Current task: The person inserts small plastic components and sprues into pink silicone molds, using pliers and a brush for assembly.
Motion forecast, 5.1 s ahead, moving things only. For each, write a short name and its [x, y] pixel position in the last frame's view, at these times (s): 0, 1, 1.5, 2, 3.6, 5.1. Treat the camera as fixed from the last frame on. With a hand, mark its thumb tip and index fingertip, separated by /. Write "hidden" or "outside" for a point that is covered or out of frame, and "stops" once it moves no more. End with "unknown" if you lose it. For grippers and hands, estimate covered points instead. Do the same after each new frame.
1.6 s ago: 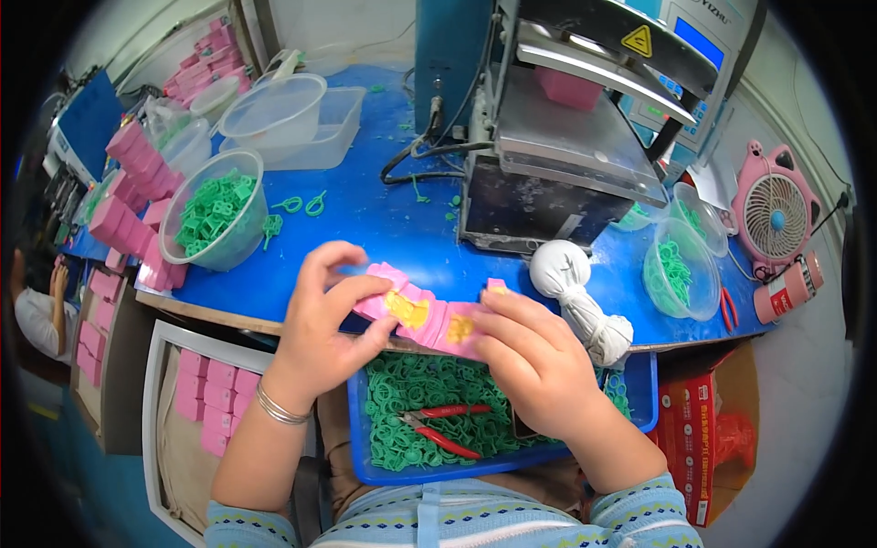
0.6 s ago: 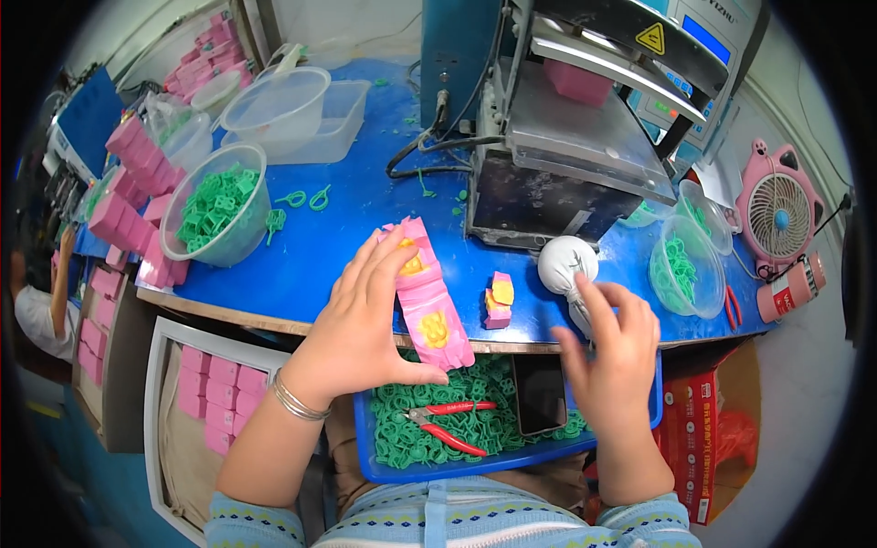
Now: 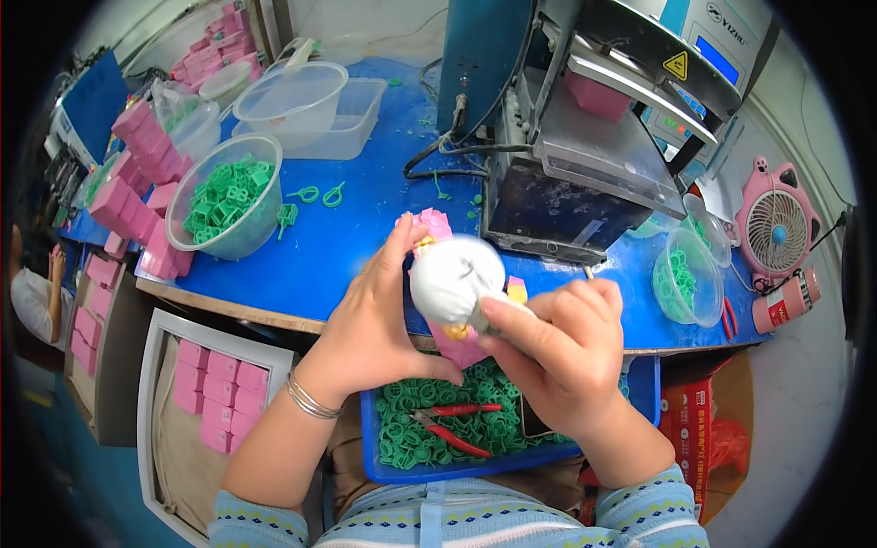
pink silicone mold: [436, 281] [416, 269] [424, 293] [424, 293] [424, 293] [448, 315]
small pink and yellow mold insert: [515, 289] [517, 309] [513, 345] [499, 367] [479, 408] [461, 320]
white cloth powder pouch: [473, 295] [601, 306] stops
left hand: [460, 375]/[412, 216] [443, 326]/[428, 263] [424, 353]/[376, 272] [478, 413]/[451, 367] [458, 403]/[447, 385] [447, 345]/[425, 268]
right hand: [488, 344]/[484, 311] [504, 320]/[512, 295] [526, 343]/[505, 304] [504, 382]/[489, 327] [471, 432]/[489, 366] [472, 353]/[474, 311]

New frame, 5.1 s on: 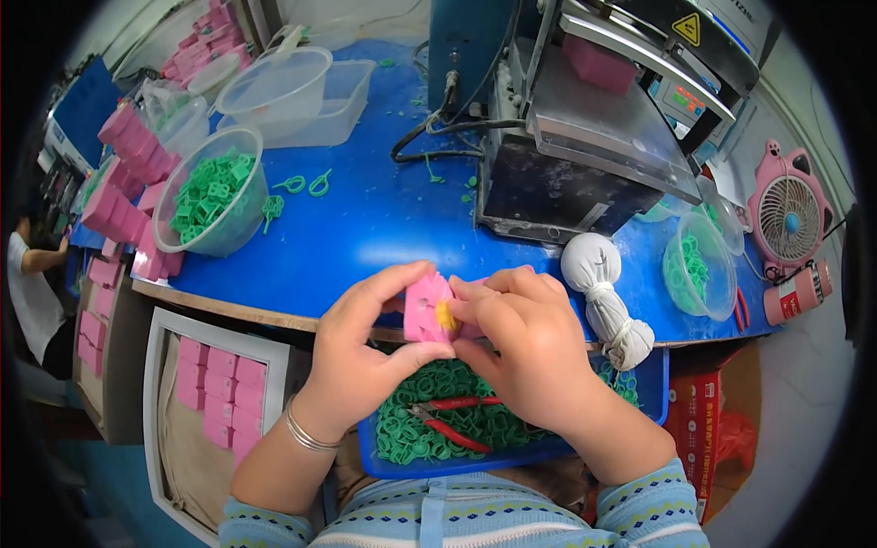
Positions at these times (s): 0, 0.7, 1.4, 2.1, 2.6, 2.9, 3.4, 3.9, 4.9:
pink silicone mold: [438, 308] [447, 296] [501, 424] [484, 414] [490, 414] [494, 427] [493, 432] [476, 412] [476, 429]
left hand: [437, 342]/[412, 258] [454, 318]/[415, 251] [465, 449]/[496, 363] [466, 425]/[460, 360] [453, 414]/[457, 367] [452, 430]/[467, 378] [475, 485]/[496, 386] [466, 456]/[450, 374] [471, 441]/[456, 379]
right hand: [465, 349]/[465, 305] [512, 357]/[494, 313] [495, 428]/[467, 389] [483, 415]/[464, 372] [492, 422]/[479, 367] [494, 435]/[478, 382] [491, 421]/[456, 394] [535, 390]/[440, 364] [512, 424]/[464, 384]

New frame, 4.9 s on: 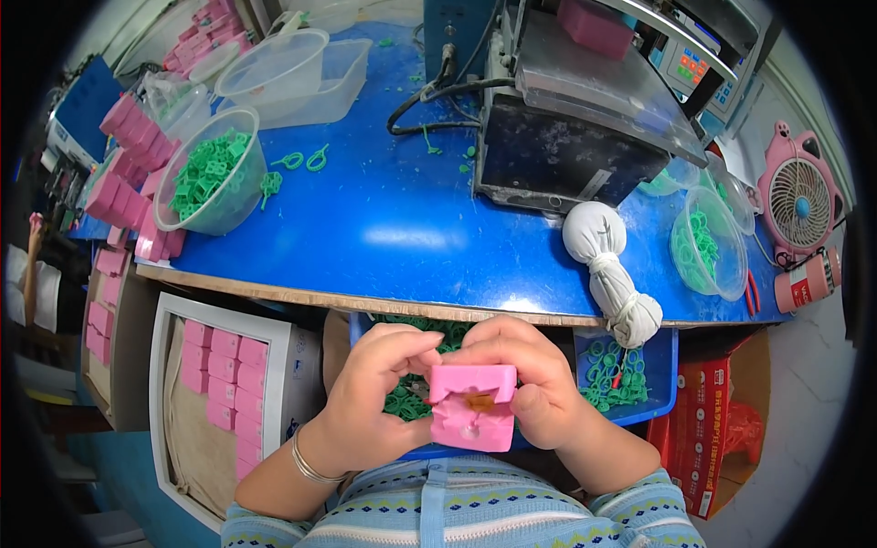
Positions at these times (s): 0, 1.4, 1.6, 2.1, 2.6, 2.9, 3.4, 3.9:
pink silicone mold: [473, 406] [465, 380] [456, 363] [461, 382] [459, 402] [470, 410] [487, 403] [471, 402]
left hand: [468, 420]/[452, 351] [455, 419]/[456, 316] [456, 393]/[442, 299] [456, 388]/[438, 300] [450, 397]/[451, 336] [466, 414]/[461, 344] [469, 409]/[465, 364] [457, 405]/[470, 350]
right hand: [508, 400]/[461, 357] [454, 421]/[470, 341] [454, 424]/[469, 364] [485, 443]/[499, 404] [465, 392]/[466, 355] [473, 398]/[482, 361] [484, 395]/[496, 356] [496, 396]/[491, 366]

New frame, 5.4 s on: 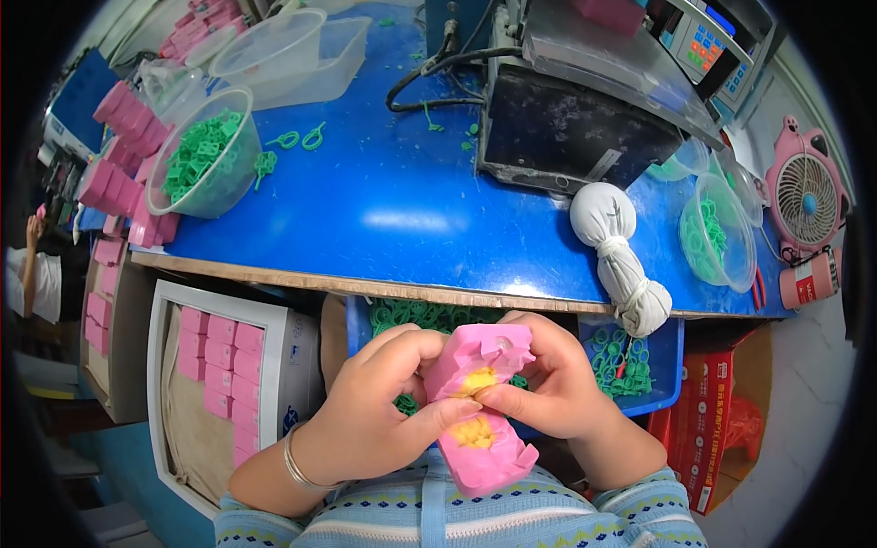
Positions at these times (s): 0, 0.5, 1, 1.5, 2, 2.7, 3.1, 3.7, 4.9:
left hand: [472, 408]/[455, 357] [472, 406]/[475, 344] [469, 404]/[477, 343] [478, 408]/[467, 337] [458, 387]/[460, 349] [449, 405]/[474, 351] [458, 413]/[472, 362] [456, 402]/[473, 349] [445, 404]/[453, 345]
right hand: [480, 397]/[480, 355] [482, 393]/[490, 359] [482, 407]/[490, 357] [485, 395]/[482, 350] [487, 399]/[480, 353] [481, 408]/[496, 372] [484, 412]/[489, 368] [491, 397]/[472, 344] [492, 430]/[488, 336]

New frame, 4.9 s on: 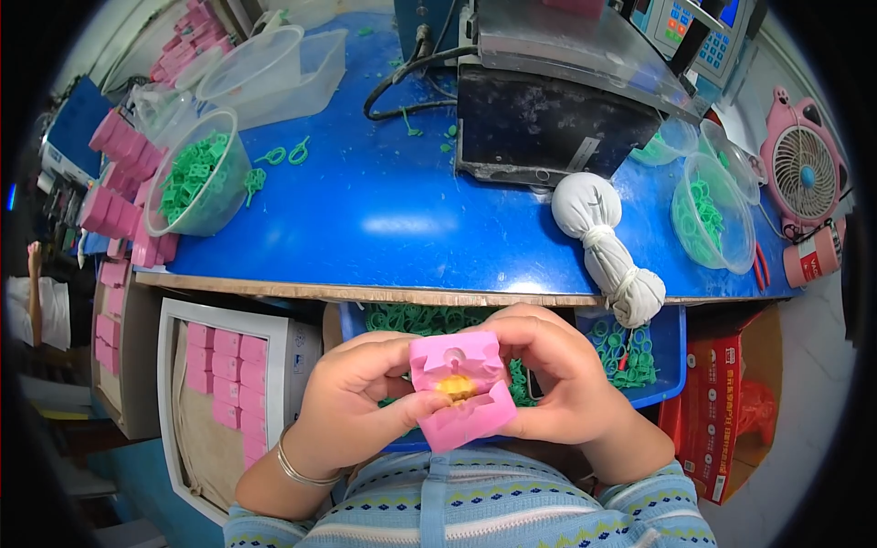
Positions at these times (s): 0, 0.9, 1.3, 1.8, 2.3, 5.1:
pink silicone mold: [460, 389] [438, 366] [440, 375] [462, 375] [479, 369] hidden
clear plastic plate: [581, 52] [581, 52] [581, 52] [581, 52] [581, 52] [442, 368]
pink silicone mold: [573, 7] [573, 7] [573, 7] [573, 7] [573, 7] [359, 220]
left hand: [432, 401]/[437, 343] [455, 397]/[437, 332] [452, 405]/[437, 339] [440, 385]/[455, 330] [452, 385]/[444, 358] [394, 284]/[338, 184]
right hand: [479, 426]/[469, 332] [468, 390]/[473, 338] [463, 405]/[487, 345] [458, 402]/[469, 351] [453, 391]/[476, 329] [505, 430]/[450, 383]

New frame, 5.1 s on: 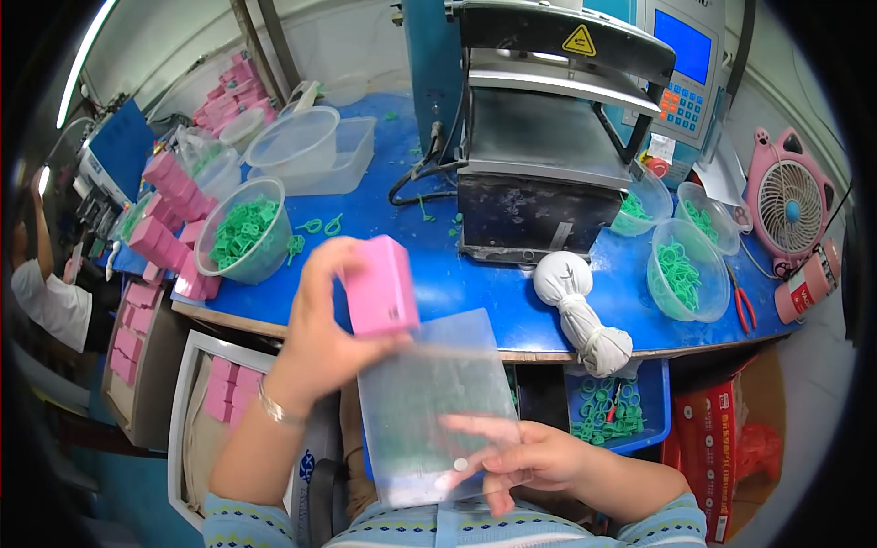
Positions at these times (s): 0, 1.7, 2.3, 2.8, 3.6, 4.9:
clear plastic plate: [438, 407] [554, 162] [539, 153] [540, 161] [529, 162] hidden
pink silicone mold: [380, 286] [367, 283] [369, 274] [369, 274] [369, 274] [219, 416]
left hand: [405, 338]/[365, 257] [374, 280]/[333, 233] [364, 287]/[328, 227] [536, 205]/[526, 169] [395, 270]/[342, 192] [234, 428]/[208, 417]
right hand: [489, 460]/[446, 423] [631, 185]/[571, 168] [604, 174]/[568, 202] [604, 169]/[584, 215] [603, 157]/[598, 208] [499, 355]/[512, 365]

